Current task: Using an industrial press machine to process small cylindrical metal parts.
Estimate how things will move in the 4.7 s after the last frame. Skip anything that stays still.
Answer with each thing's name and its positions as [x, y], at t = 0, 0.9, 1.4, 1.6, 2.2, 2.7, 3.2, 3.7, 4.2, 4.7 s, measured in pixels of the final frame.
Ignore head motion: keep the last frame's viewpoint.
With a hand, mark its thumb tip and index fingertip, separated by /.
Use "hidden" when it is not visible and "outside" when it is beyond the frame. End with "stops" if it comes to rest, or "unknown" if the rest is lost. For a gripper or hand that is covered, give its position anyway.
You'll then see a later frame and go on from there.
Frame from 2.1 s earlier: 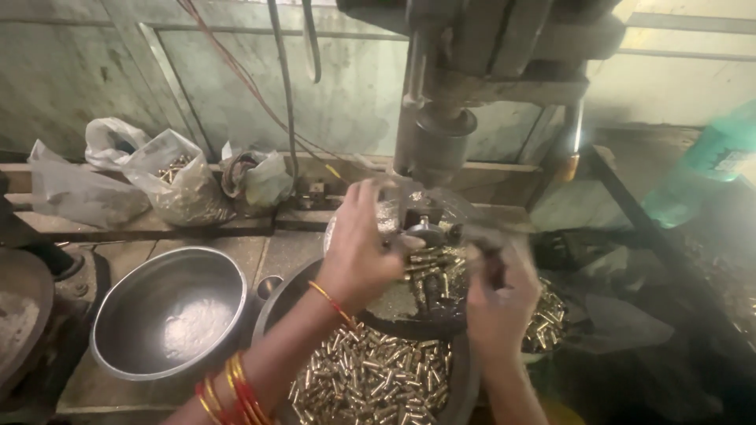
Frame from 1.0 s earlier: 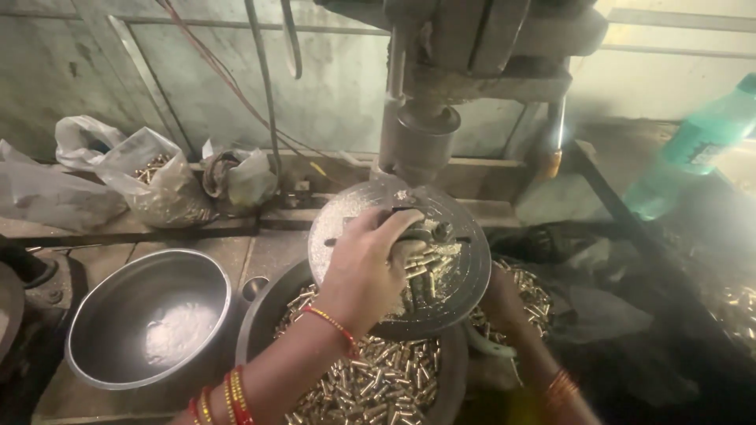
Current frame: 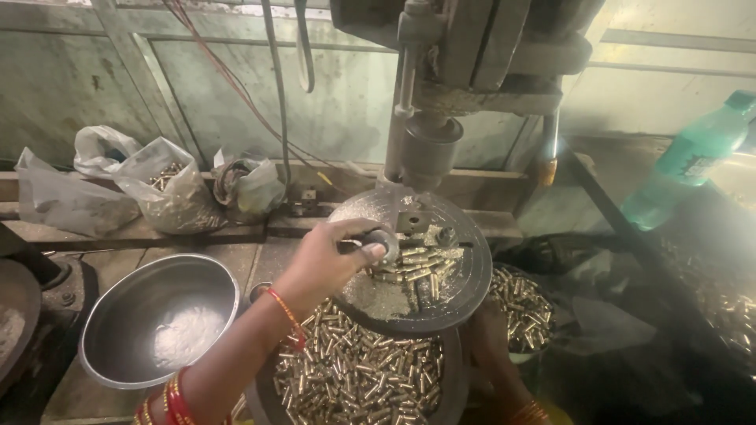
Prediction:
round metal part holder: [378, 246] [398, 251] [410, 262] [398, 245] [413, 238] [414, 239] [420, 237] [398, 246] [411, 253] [394, 243]
small brass pin: hidden [479, 259] [435, 262] hidden hidden hidden hidden hidden hidden hidden
left hand: [382, 252]/[384, 228] [398, 257]/[410, 244] [406, 264]/[421, 247] [396, 255]/[398, 234] [406, 238]/[386, 178] [397, 240]/[389, 185] [410, 252]/[423, 221] [408, 259]/[412, 236] [407, 251]/[423, 244] [388, 245]/[395, 222]
right hand: [463, 312]/[463, 308] [490, 261]/[491, 243] [447, 254]/[444, 245] [447, 251]/[452, 230] [527, 189]/[575, 166] [519, 98]/[532, 78] [478, 277]/[472, 274] [502, 278]/[512, 269] [448, 264]/[444, 247] [442, 256]/[444, 235]

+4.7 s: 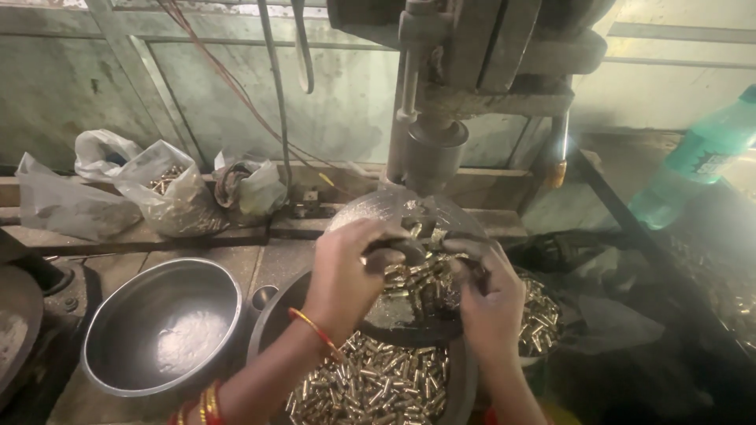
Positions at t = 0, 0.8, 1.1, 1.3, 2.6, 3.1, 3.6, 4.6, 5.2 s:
round metal part holder: [402, 251] [416, 252] [416, 247] [412, 248] [397, 255] [400, 248] [419, 242] [423, 244] [421, 259]
left hand: [395, 254]/[402, 230] [411, 253]/[389, 198] [410, 246]/[384, 203] [409, 252]/[417, 229] [395, 259]/[411, 245] [400, 259]/[402, 231] [417, 245]/[386, 180] [405, 256]/[423, 224] [430, 269]/[435, 251]
right hand: [451, 264]/[452, 242] [526, 117]/[526, 97] [518, 113]/[533, 88] [505, 199]/[513, 193] [472, 261]/[475, 249] [460, 254]/[457, 238] [489, 239]/[504, 236] [510, 264]/[508, 255] [521, 306]/[513, 287]

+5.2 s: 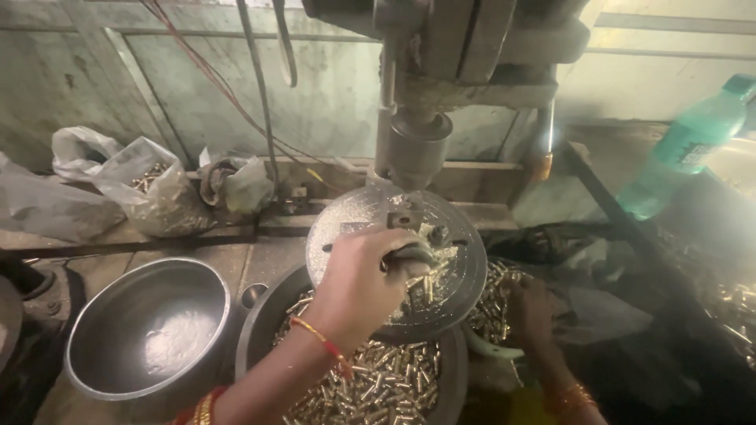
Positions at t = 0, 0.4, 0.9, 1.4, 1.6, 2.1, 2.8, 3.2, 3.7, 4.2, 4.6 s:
round metal part holder: [411, 255] [403, 261] [402, 251] [404, 236] [400, 236] [404, 234] [409, 231] [383, 242] [409, 246] [401, 236] [397, 227]
left hand: [420, 264]/[425, 247] [404, 268]/[417, 241] [400, 262]/[408, 233] [399, 236]/[367, 183] [402, 237]/[371, 180] [402, 232]/[373, 193] [405, 240]/[412, 217] [389, 251]/[396, 225] [405, 251]/[420, 230] [393, 251]/[392, 231] [390, 229]/[364, 176]
right hand: [513, 299]/[504, 280] [490, 255]/[493, 240] [448, 249]/[443, 232] [452, 247]/[454, 230] [528, 164]/[569, 143] [511, 88]/[532, 67] [480, 282]/[486, 280] [508, 265]/[513, 256] [444, 241]/[444, 224] [443, 237]/[441, 220] [524, 139]/[565, 103]

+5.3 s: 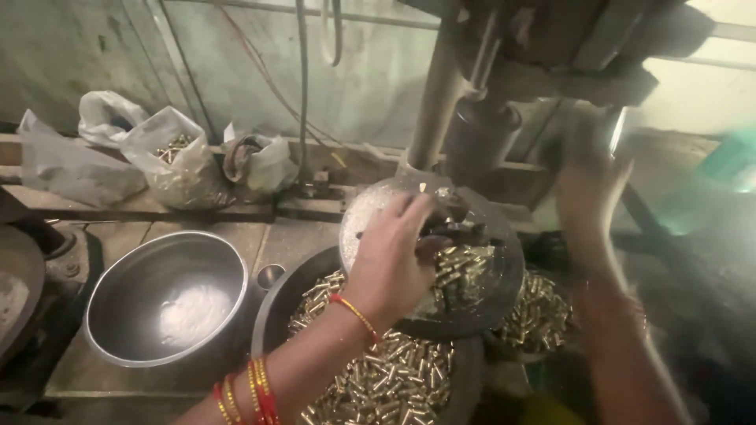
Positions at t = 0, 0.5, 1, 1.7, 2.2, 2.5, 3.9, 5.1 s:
round metal part holder: [435, 236] [454, 236] [437, 240] [442, 241] [446, 231] [445, 227] [441, 248] [428, 230]
press lever with orange tip: [615, 136] [615, 142] [615, 142] [615, 142] [615, 142] [637, 100] [619, 138] [619, 138]
left hand: [428, 250]/[437, 212] [445, 248]/[464, 223] [438, 247]/[438, 223] [441, 252]/[450, 224] [434, 232]/[419, 189] [443, 227]/[414, 161] [429, 261]/[456, 245] [435, 241]/[432, 209]
right hand: [578, 162]/[580, 122] [506, 300]/[509, 292] [537, 269]/[539, 252] [492, 246]/[488, 223] [500, 248]/[503, 232] [571, 119]/[638, 57] [538, 305]/[534, 291] [500, 276]/[508, 267]

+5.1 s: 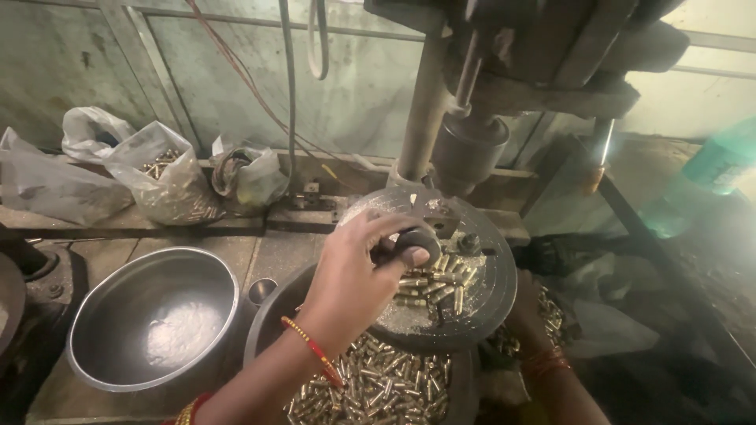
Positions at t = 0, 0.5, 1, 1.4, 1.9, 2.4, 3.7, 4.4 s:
round metal part holder: [416, 246] [474, 278] [459, 271] [422, 248] [440, 240] [442, 247] [435, 261] [450, 258]
small brass pin: hidden [536, 277] [493, 275] hidden hidden hidden hidden hidden
left hand: [423, 257]/[419, 225] [473, 294]/[488, 261] [453, 257]/[469, 280] [415, 256]/[428, 232] [427, 246]/[426, 202] [433, 246]/[416, 191] [445, 276]/[456, 252] [449, 265]/[461, 240]
right hand: [493, 285]/[500, 275] [548, 276]/[542, 269] [514, 287]/[515, 265] [483, 270]/[485, 245] [484, 274]/[482, 254] [564, 116]/[577, 90] [503, 287]/[510, 277] [489, 253]/[485, 227]

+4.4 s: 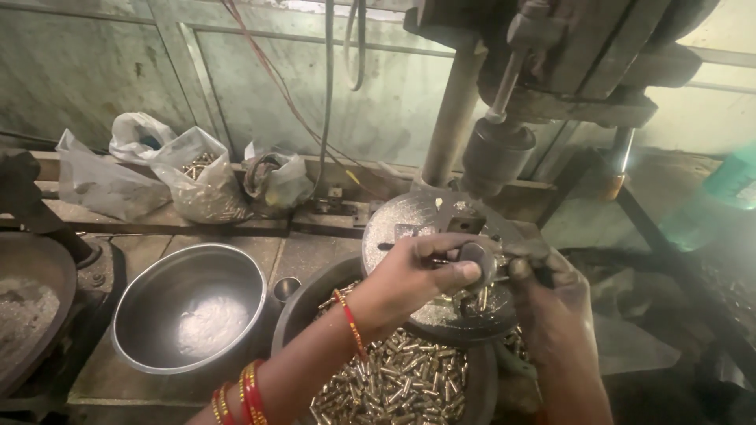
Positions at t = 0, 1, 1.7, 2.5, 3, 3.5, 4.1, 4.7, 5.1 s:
round metal part holder: [475, 264] [457, 249] [461, 244] [473, 247] [461, 259] [466, 259] [449, 252] [464, 246] [467, 248]
left hand: [474, 271]/[486, 249] [442, 252]/[452, 237] [459, 244]/[429, 187] [462, 262]/[477, 229] [466, 265]/[479, 254] [468, 257]/[479, 250] [439, 261]/[456, 237] [463, 248]/[438, 184] [456, 251]/[442, 196]
right hand: [512, 262]/[509, 237] [512, 265]/[505, 251] [586, 130]/[605, 101] [508, 280]/[505, 274] [510, 297]/[515, 290] [532, 277]/[550, 257] [505, 269]/[513, 244] [627, 173]/[722, 148] [573, 114]/[593, 91]

